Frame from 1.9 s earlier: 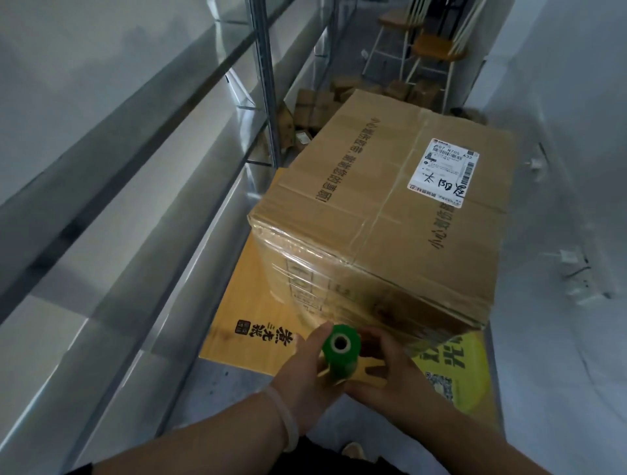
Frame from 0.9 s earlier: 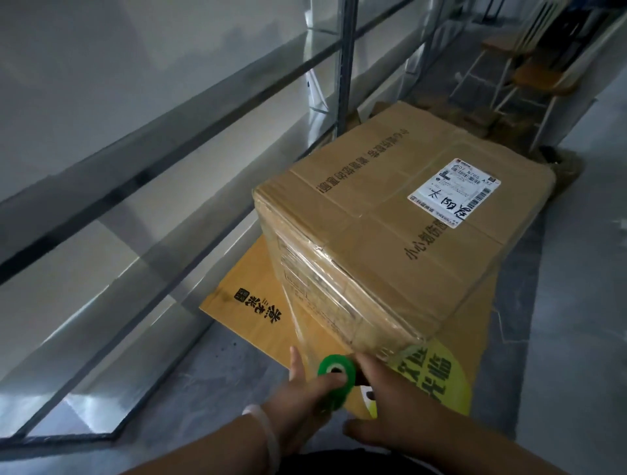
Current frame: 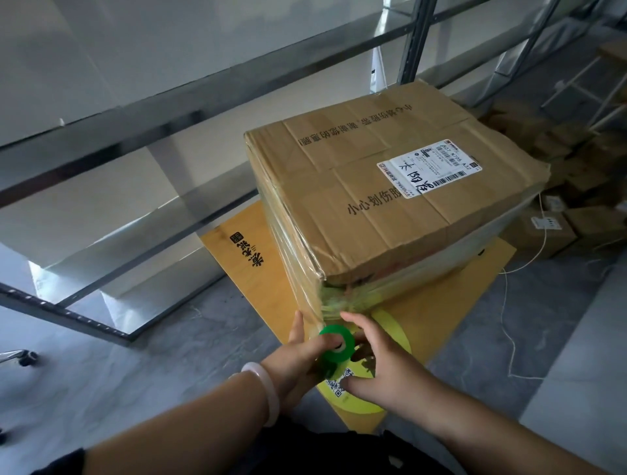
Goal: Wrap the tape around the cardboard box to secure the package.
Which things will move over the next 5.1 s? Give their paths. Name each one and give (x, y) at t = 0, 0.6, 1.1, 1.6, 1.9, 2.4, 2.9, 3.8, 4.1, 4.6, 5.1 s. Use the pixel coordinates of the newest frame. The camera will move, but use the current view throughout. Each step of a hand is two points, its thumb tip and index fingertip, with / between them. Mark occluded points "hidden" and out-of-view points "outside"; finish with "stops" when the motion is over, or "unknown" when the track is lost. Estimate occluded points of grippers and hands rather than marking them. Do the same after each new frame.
green roll of clear wrapping tape: (335, 348) (382, 334) (404, 334) (422, 328) (423, 326) (418, 310) (424, 314) (478, 291) (498, 277) (519, 259) (511, 221)
left hand: (346, 348)/(309, 306) (395, 346)/(345, 320) (405, 331)/(405, 347) (424, 323)/(407, 335) (423, 327)/(420, 333) (422, 306)/(417, 314) (438, 311)/(395, 311) (479, 281)/(434, 312) (502, 268)/(449, 317) (518, 244)/(491, 301) (526, 208)/(485, 254)
right hand: (337, 381)/(336, 319) (366, 355)/(373, 312) (385, 356)/(397, 310) (401, 342)/(417, 308) (413, 341)/(415, 308) (426, 330)/(402, 294) (440, 333)/(407, 302) (517, 291)/(481, 278) (539, 278)/(494, 273) (555, 246)/(508, 254) (534, 220)/(509, 222)

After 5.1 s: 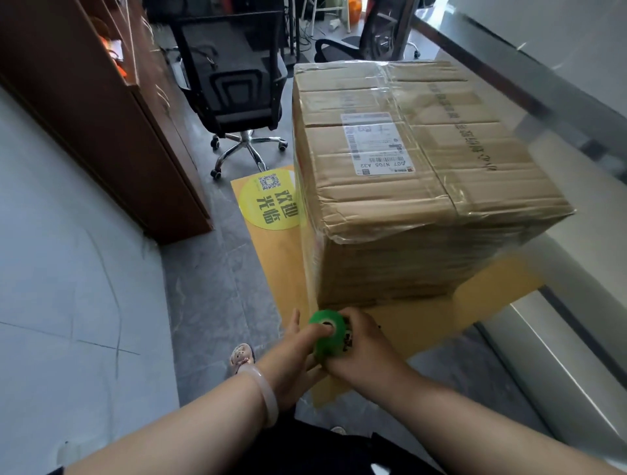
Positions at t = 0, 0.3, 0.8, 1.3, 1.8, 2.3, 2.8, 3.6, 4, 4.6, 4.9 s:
green roll of clear wrapping tape: (329, 332) (379, 329) (394, 310) (417, 314) (461, 320) (486, 305) (524, 279) (499, 239) (490, 237) (489, 224) (478, 208)
left hand: (335, 337)/(307, 302) (390, 329)/(375, 323) (396, 310)/(401, 314) (435, 305)/(380, 301) (461, 306)/(391, 311) (491, 297)/(428, 313) (541, 258)/(463, 302) (515, 215)/(455, 277) (482, 234)/(469, 278) (480, 220)/(459, 263) (469, 207)/(460, 251)
right hand: (320, 358)/(329, 324) (359, 351)/(365, 320) (382, 326)/(387, 288) (443, 337)/(401, 292) (500, 342)/(441, 300) (524, 331)/(465, 290) (565, 284)/(509, 270) (523, 241)/(485, 240) (521, 217)/(486, 239) (509, 199)/(495, 223) (518, 180)/(483, 217)

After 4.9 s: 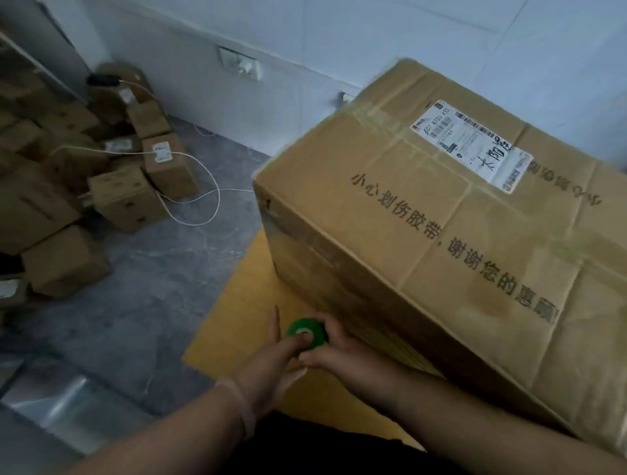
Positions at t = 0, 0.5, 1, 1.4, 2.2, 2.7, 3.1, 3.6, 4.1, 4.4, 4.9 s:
green roll of clear wrapping tape: (307, 336) (331, 374) (355, 408) (407, 449) outside (545, 457) (550, 412) (553, 385) (564, 344) (570, 335) (574, 307)
left hand: (317, 335)/(287, 309) (349, 369)/(300, 340) (384, 409)/(337, 372) (415, 442)/(384, 410) outside/(418, 427) (597, 462)/(483, 412) (545, 404)/(460, 397) (550, 370)/(487, 369) (581, 329)/(509, 357) (566, 329)/(512, 373) (567, 301)/(512, 349)
right hand: (294, 353)/(297, 310) (340, 414)/(344, 359) (383, 464)/(361, 373) outside/(413, 424) outside/(483, 460) outside/(546, 438) (577, 459)/(553, 405) (592, 421)/(560, 372) (606, 361)/(567, 320) (611, 344)/(569, 328) outside/(567, 314)

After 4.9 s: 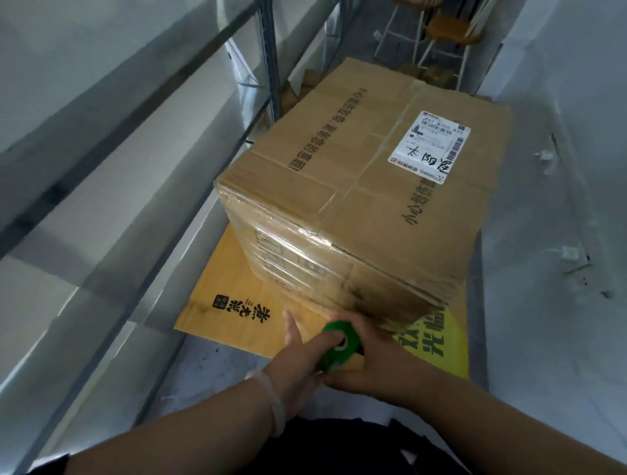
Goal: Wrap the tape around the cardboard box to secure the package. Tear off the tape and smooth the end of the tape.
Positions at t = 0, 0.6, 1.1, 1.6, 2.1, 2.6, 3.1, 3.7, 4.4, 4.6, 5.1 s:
green roll of clear wrapping tape: (339, 345) (408, 376) (451, 348) (452, 316) (471, 295) (480, 273) (490, 238) (467, 191) (470, 184) (475, 185) (499, 181)
left hand: (343, 339)/(295, 307) (444, 374)/(348, 339) (466, 341)/(372, 326) (483, 309)/(387, 309) (496, 283)/(399, 303) (502, 260)/(411, 302) (501, 219)/(430, 278) (478, 173)/(418, 250) (462, 185)/(430, 243) (463, 186)/(432, 244) (479, 232)/(458, 243)
right hand: (319, 375)/(326, 317) (425, 416)/(408, 349) (443, 382)/(436, 332) (472, 341)/(434, 306) (504, 320)/(463, 285) (519, 294)/(465, 272) (515, 249)/(485, 229) (485, 208)/(468, 191) (502, 192)/(462, 179) (498, 189)/(475, 181) (484, 187)/(477, 190)

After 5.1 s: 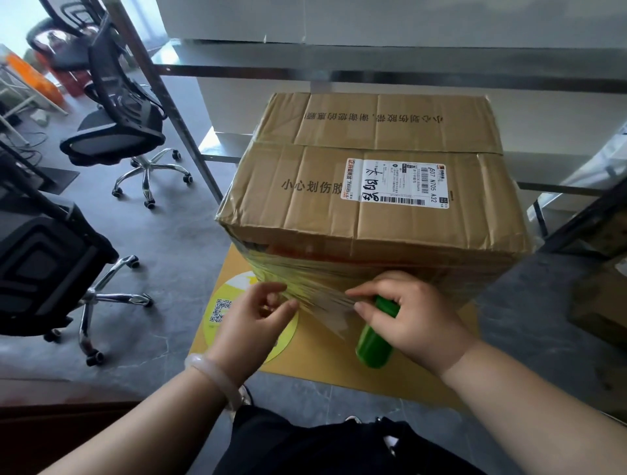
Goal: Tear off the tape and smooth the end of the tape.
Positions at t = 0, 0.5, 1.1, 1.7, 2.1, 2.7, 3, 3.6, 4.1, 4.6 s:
green roll of clear wrapping tape: (377, 335) (375, 342) (363, 351) (371, 359) (380, 358) (396, 360) (411, 372) (406, 355) (401, 342) (401, 342)
left hand: (298, 300)/(290, 287) (334, 289)/(336, 287) (328, 285)/(322, 295) (320, 285)/(315, 298) (327, 283)/(319, 291) (329, 278)/(325, 289) (322, 274)/(320, 285) (329, 277)/(322, 291) (332, 281)/(326, 294) (342, 305)/(330, 294)
right hand: (356, 305)/(346, 293) (338, 310)/(340, 304) (325, 298)/(349, 310) (341, 306)/(349, 316) (334, 331)/(348, 321) (366, 329)/(386, 333) (380, 340)/(395, 340) (366, 354)/(375, 327) (309, 321)/(308, 314) (334, 312)/(329, 307)

